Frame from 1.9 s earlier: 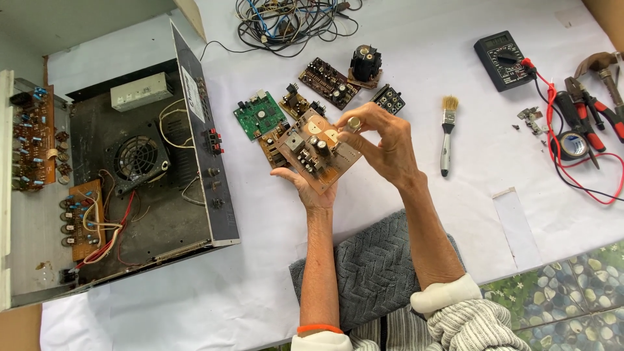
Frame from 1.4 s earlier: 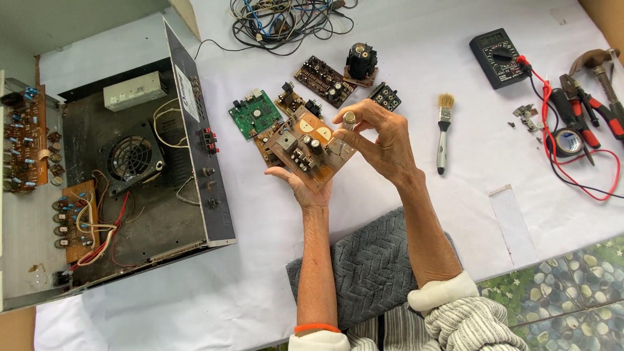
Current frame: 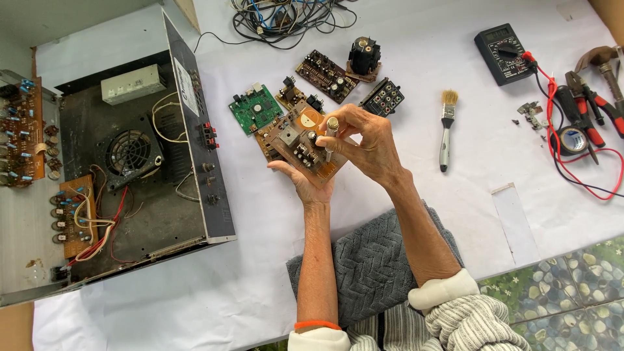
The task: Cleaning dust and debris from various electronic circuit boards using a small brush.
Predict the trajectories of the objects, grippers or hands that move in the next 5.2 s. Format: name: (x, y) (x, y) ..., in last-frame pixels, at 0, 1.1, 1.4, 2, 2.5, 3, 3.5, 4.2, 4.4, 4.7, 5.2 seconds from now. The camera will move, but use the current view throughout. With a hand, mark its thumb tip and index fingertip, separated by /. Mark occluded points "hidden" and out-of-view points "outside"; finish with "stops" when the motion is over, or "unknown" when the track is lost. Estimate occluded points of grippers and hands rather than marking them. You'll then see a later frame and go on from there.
clear tester screwdriver with brass cap: (331, 141) (329, 141) (336, 141) (355, 124) (354, 120) (357, 121) (354, 122) (355, 118) (355, 114) (358, 107) (354, 111)
left hand: (264, 165)/(290, 133) (264, 168)/(288, 134) (266, 167)/(289, 134) (267, 165)/(293, 134) (265, 166)/(290, 134) (263, 167)/(292, 133) (259, 164)/(289, 130) (262, 165)/(291, 133) (270, 163)/(301, 129) (275, 161)/(304, 128) (279, 159)/(302, 129)
right hand: (317, 140)/(322, 129) (316, 142)/(322, 131) (322, 142)/(329, 131) (343, 122)/(351, 112) (342, 114)/(348, 107) (342, 118)/(347, 109) (338, 116)/(341, 106) (346, 112)/(349, 97) (349, 110)/(352, 98) (354, 104)/(355, 97) (352, 109)/(354, 101)

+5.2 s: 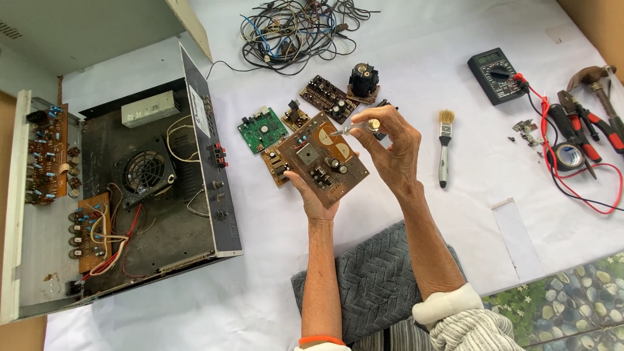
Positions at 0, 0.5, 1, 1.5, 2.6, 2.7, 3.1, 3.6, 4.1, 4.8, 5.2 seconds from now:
brown circuit board with green underside: (323, 159) (322, 158) (323, 159) (324, 160) (327, 158) (328, 158) (330, 158) (345, 148) (338, 161) (328, 162) (327, 165)
clear tester screwdriver with brass cap: (355, 129) (352, 128) (349, 132) (356, 124) (347, 135) (351, 136) (361, 127) (364, 129) (343, 144) (374, 128) (378, 122)
left hand: (285, 174)/(307, 146) (285, 174)/(306, 145) (286, 176)/(306, 148) (288, 175)/(308, 146) (288, 173)/(315, 145) (291, 170)/(320, 143) (289, 172)/(313, 147) (310, 166)/(307, 139) (326, 172)/(321, 141) (295, 173)/(323, 141) (288, 171)/(325, 144)
right hand: (353, 127)/(354, 119) (349, 126)/(352, 118) (345, 134)/(342, 121) (357, 118)/(365, 111) (345, 129)/(348, 122) (351, 129)/(352, 121) (340, 130)/(346, 122) (347, 131)/(359, 137) (325, 148)/(336, 149) (379, 111)/(370, 113) (404, 102)/(386, 109)

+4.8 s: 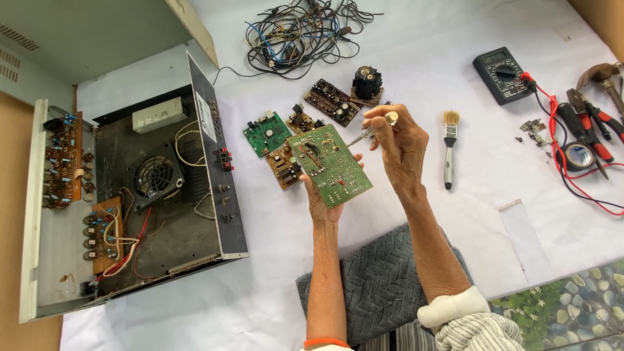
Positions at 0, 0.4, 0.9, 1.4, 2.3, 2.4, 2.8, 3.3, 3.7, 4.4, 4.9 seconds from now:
clear tester screwdriver with brass cap: (371, 132) (375, 125) (375, 127) (377, 129) (376, 123) (378, 124) (377, 127) (381, 124) (380, 125) (357, 130) (345, 134)
right hand: (375, 115)/(367, 117) (399, 105)/(383, 113) (395, 103)/(381, 113) (403, 100)/(391, 109) (406, 99)/(394, 106) (407, 99)/(395, 104) (406, 101)/(394, 107) (410, 99)/(398, 105) (405, 103)/(395, 105) (373, 113)/(373, 115) (361, 119)/(358, 122)

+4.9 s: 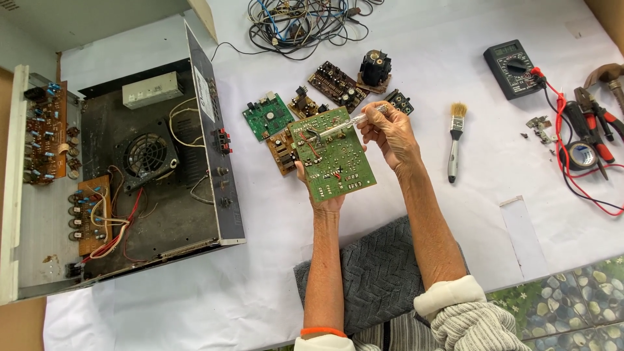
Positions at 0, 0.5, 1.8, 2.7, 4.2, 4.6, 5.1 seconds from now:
brown circuit board with green underside: (332, 154) (334, 153) (352, 154) (346, 155) (337, 153) stops
clear tester screwdriver with brass cap: (353, 122) (372, 110) (359, 133) (362, 134) (395, 119) (376, 132) (368, 139)
left hand: (295, 162)/(316, 140) (301, 157)/(324, 135) (327, 159)/(320, 137) (317, 168)/(329, 152) (302, 159)/(327, 135) (297, 161)/(319, 137) (294, 161)/(316, 138)
right hand: (371, 107)/(367, 110) (396, 93)/(391, 99) (341, 146)/(349, 136) (342, 142)/(346, 132) (424, 93)/(401, 105) (385, 105)/(376, 115) (375, 109)/(369, 119)

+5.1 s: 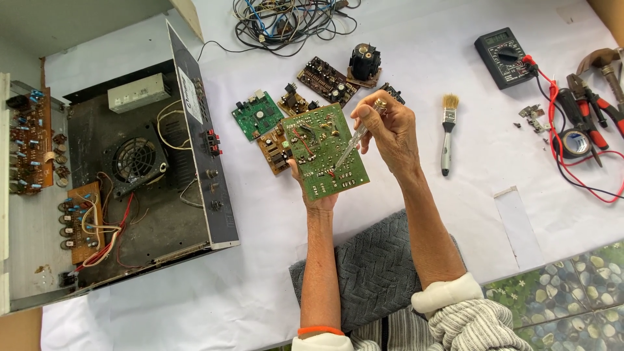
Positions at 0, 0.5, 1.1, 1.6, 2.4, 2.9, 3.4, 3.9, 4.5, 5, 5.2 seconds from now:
brown circuit board with green underside: (326, 152) (325, 151) (323, 150) (323, 152) (319, 147) (324, 124) (314, 140) (314, 142) (328, 144) stops
clear tester screwdriver with brass cap: (357, 137) (355, 136) (342, 131) (331, 145) (327, 149) (352, 128) (351, 125) (369, 110) (352, 125) (348, 118) (368, 111)
left hand: (285, 161)/(306, 137) (284, 159)/(307, 136) (291, 166)/(307, 145) (293, 164)/(310, 143) (302, 157)/(303, 132) (283, 158)/(288, 130) (271, 167)/(295, 137) (272, 163)/(294, 137) (290, 153)/(315, 139) (300, 151)/(322, 143) (295, 151)/(317, 141)
right hand: (363, 106)/(357, 116) (347, 113)/(352, 120) (332, 133)/(333, 134) (321, 157)/(325, 152) (308, 167)/(317, 153) (341, 138)/(341, 129) (333, 133)/(332, 130) (350, 110)/(351, 114) (351, 118)/(349, 120) (351, 111)/(348, 113) (365, 101)/(362, 105)

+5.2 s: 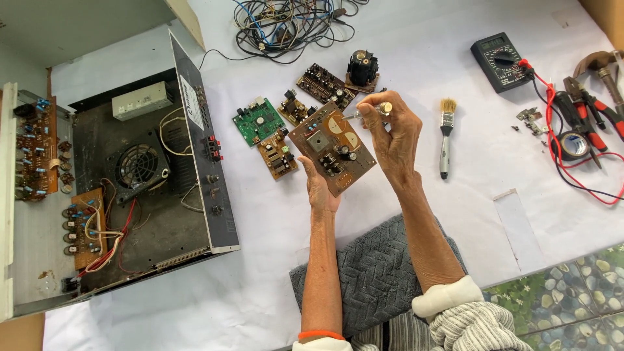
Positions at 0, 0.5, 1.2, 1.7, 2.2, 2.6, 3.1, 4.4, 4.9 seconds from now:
clear tester screwdriver with brass cap: (366, 113) (365, 112) (364, 112) (358, 117) (355, 120) (350, 121) (350, 121) (345, 126) (335, 134)
left hand: (296, 154)/(317, 144) (299, 154)/(323, 144) (304, 153)/(318, 147) (307, 146)/(314, 147) (310, 138)/(313, 140) (314, 146)/(316, 146) (316, 153)/(317, 151) (302, 151)/(322, 137) (311, 150)/(307, 137)
right hand: (363, 104)/(360, 108) (365, 105)/(361, 107) (367, 105)/(362, 106) (362, 107)/(358, 110) (357, 111)/(354, 113) (349, 112)/(347, 114) (351, 113)/(346, 115) (346, 116)/(345, 122) (320, 138)/(324, 135)

